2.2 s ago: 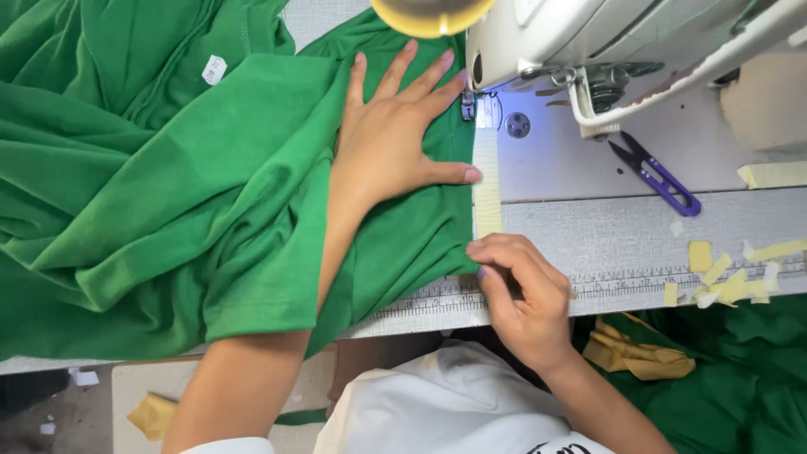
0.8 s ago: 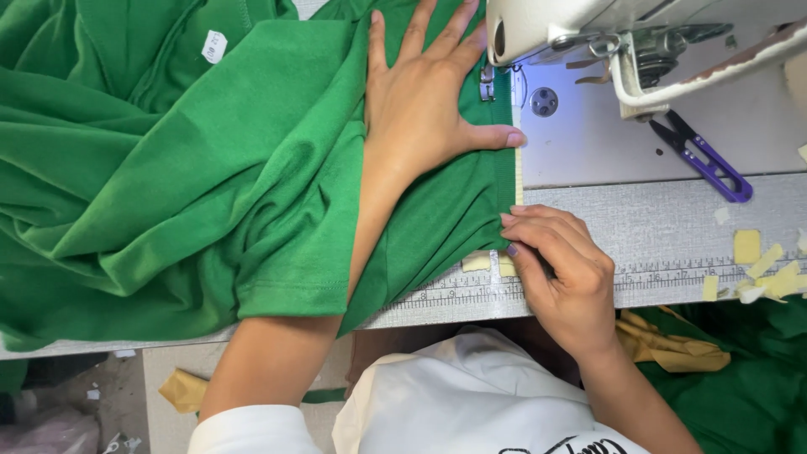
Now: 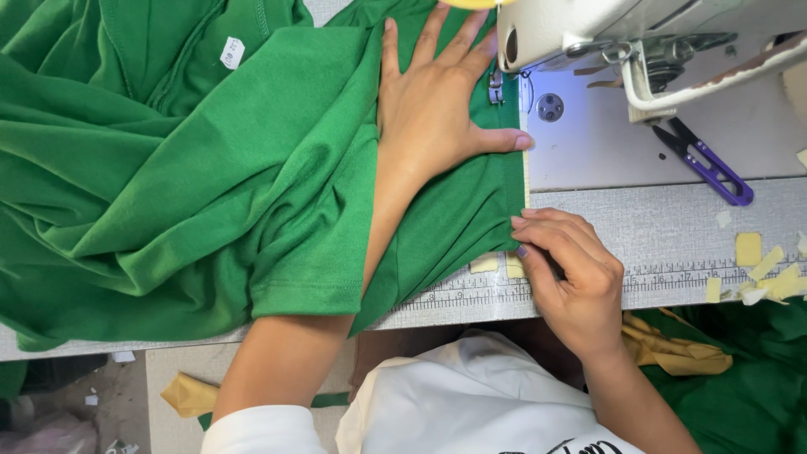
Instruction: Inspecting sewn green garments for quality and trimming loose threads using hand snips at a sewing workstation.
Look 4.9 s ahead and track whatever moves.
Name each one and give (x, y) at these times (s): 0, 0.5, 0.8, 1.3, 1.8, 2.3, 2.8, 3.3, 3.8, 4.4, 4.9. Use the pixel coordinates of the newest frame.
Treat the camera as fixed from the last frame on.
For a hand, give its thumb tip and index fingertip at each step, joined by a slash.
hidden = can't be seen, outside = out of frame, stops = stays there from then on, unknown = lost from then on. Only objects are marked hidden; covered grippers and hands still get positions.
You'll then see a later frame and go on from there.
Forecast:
green T-shirt: (246, 170) (199, 111) (203, 111) (205, 122) (203, 121) (209, 123) (214, 116) (224, 133) (234, 142) stops
left hand: (533, 147)/(501, 29) (541, 144)/(501, 28) (544, 143)/(488, 84) (546, 148)/(510, 43) (536, 144)/(498, 24) (649, 88)/(668, 56) outside (759, 14)/(706, 34) (668, 157)/(657, 147) (482, 207)/(482, 204) (473, 199)/(476, 197)
right hand: (527, 241)/(516, 240) (530, 238)/(522, 232) (534, 240)/(526, 235) (536, 241)/(528, 238) (536, 246)/(529, 240) (539, 245)/(529, 242) (546, 251)/(534, 246) (549, 256)/(538, 256) (551, 254)/(558, 271) (624, 98)/(554, 154) (583, 68)/(563, 112)

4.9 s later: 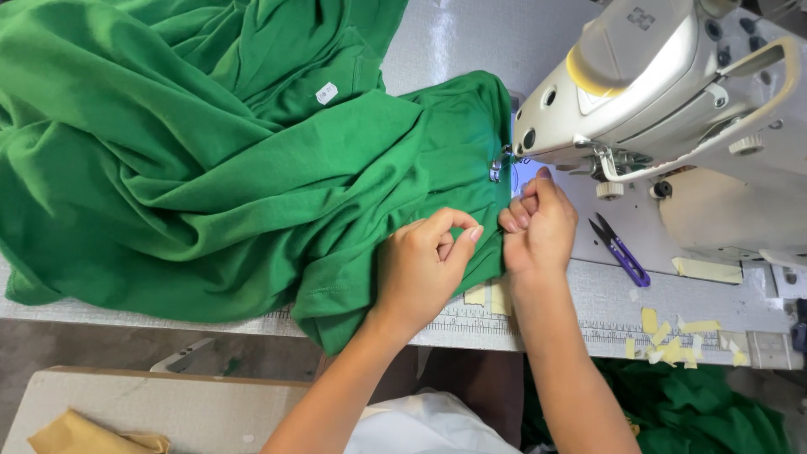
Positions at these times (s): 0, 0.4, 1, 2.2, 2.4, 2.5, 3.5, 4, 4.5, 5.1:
purple thread snips: (620, 251) (620, 251) (620, 251) (553, 313) (533, 322) (530, 322) (588, 302) (612, 294) stops
left hand: (473, 234)/(475, 232) (472, 236)/(472, 236) (486, 235)/(490, 229) (524, 319)/(522, 268) (528, 333)/(521, 276) (528, 333)/(521, 276) (518, 337)/(525, 276) (60, 422)/(84, 417) (499, 238)/(486, 225) (498, 146)/(511, 152)
right hand: (543, 169)/(529, 194) (533, 156)/(541, 175) (526, 219)/(545, 254) (545, 311)/(555, 281) (519, 322)/(528, 302) (517, 320)/(525, 303) (528, 266)/(526, 265) (544, 191)/(547, 193) (542, 180)/(538, 181) (537, 184)/(535, 183)

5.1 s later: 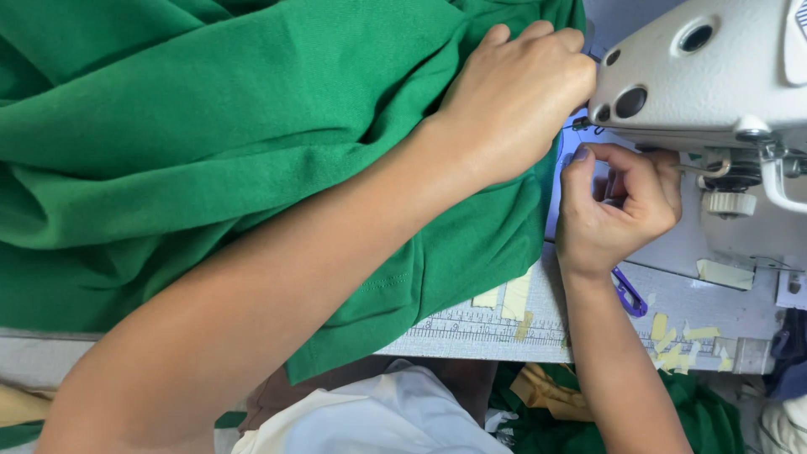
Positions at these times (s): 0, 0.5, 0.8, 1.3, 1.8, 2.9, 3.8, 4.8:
left hand: (549, 88)/(566, 101) (540, 100)/(564, 105) (555, 99)/(558, 99) (552, 113)/(549, 108) (533, 236)/(549, 232) (517, 134)/(521, 136) (515, 91)/(528, 99) (591, 91)/(593, 90)
right hand: (590, 152)/(589, 152) (591, 145)/(593, 150) (585, 142)/(584, 147) (589, 140)/(585, 149) (553, 199)/(557, 197) (646, 208)/(656, 217) (587, 159)/(596, 156) (568, 139)/(593, 139)

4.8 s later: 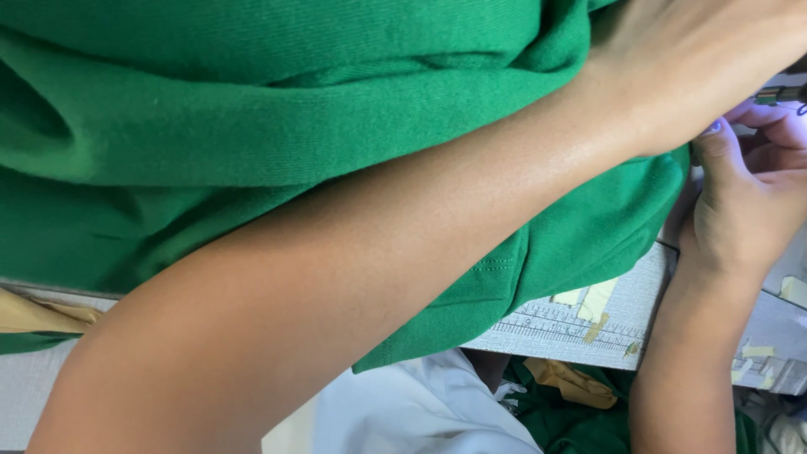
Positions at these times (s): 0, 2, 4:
right hand: (701, 112)/(735, 117) (725, 112)/(742, 101) (722, 101)/(738, 91)

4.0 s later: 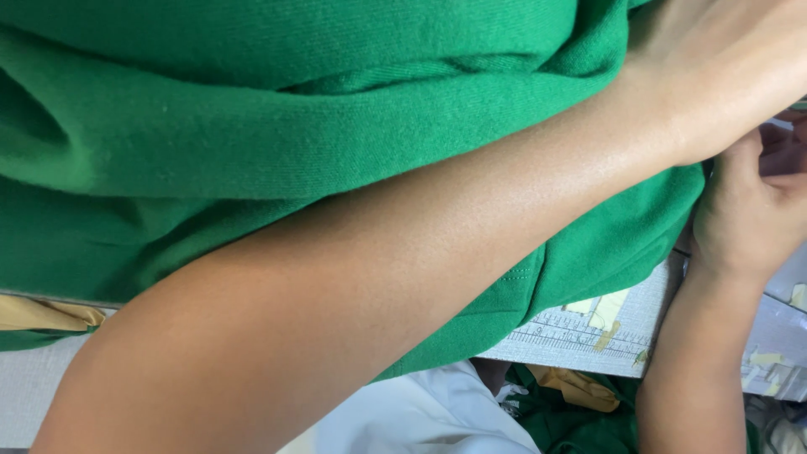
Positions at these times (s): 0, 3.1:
left hand: (792, 58)/(783, 62) (718, 49)/(776, 37)
right hand: (743, 106)/(759, 96) outside

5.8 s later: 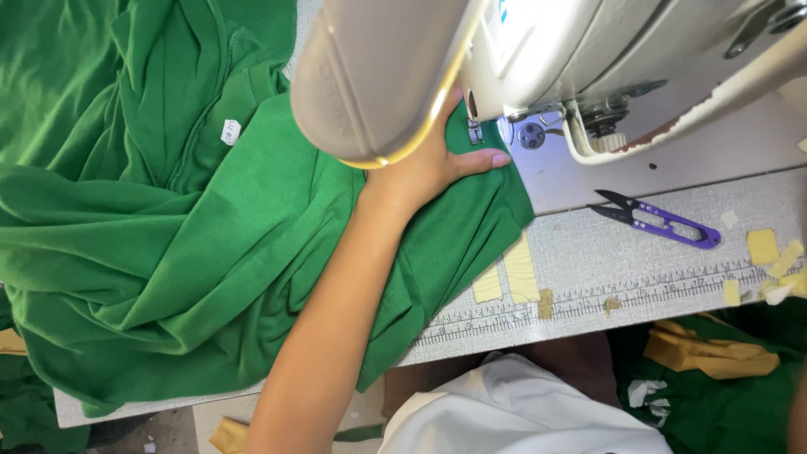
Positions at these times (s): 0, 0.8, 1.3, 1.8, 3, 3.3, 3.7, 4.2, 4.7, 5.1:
green T-shirt: (221, 208) (216, 187) (200, 174) (203, 183) (198, 207) (197, 213) (191, 219) (211, 216) (222, 227) (230, 230)
left hand: (504, 165)/(464, 81) (463, 347)/(417, 252) (321, 270)/(333, 268) (421, 154)/(407, 123) (429, 229)/(439, 195) (499, 215)/(498, 161) (502, 222)/(490, 160) (501, 232)/(477, 153) (506, 227)/(470, 160) (506, 222)/(468, 152)

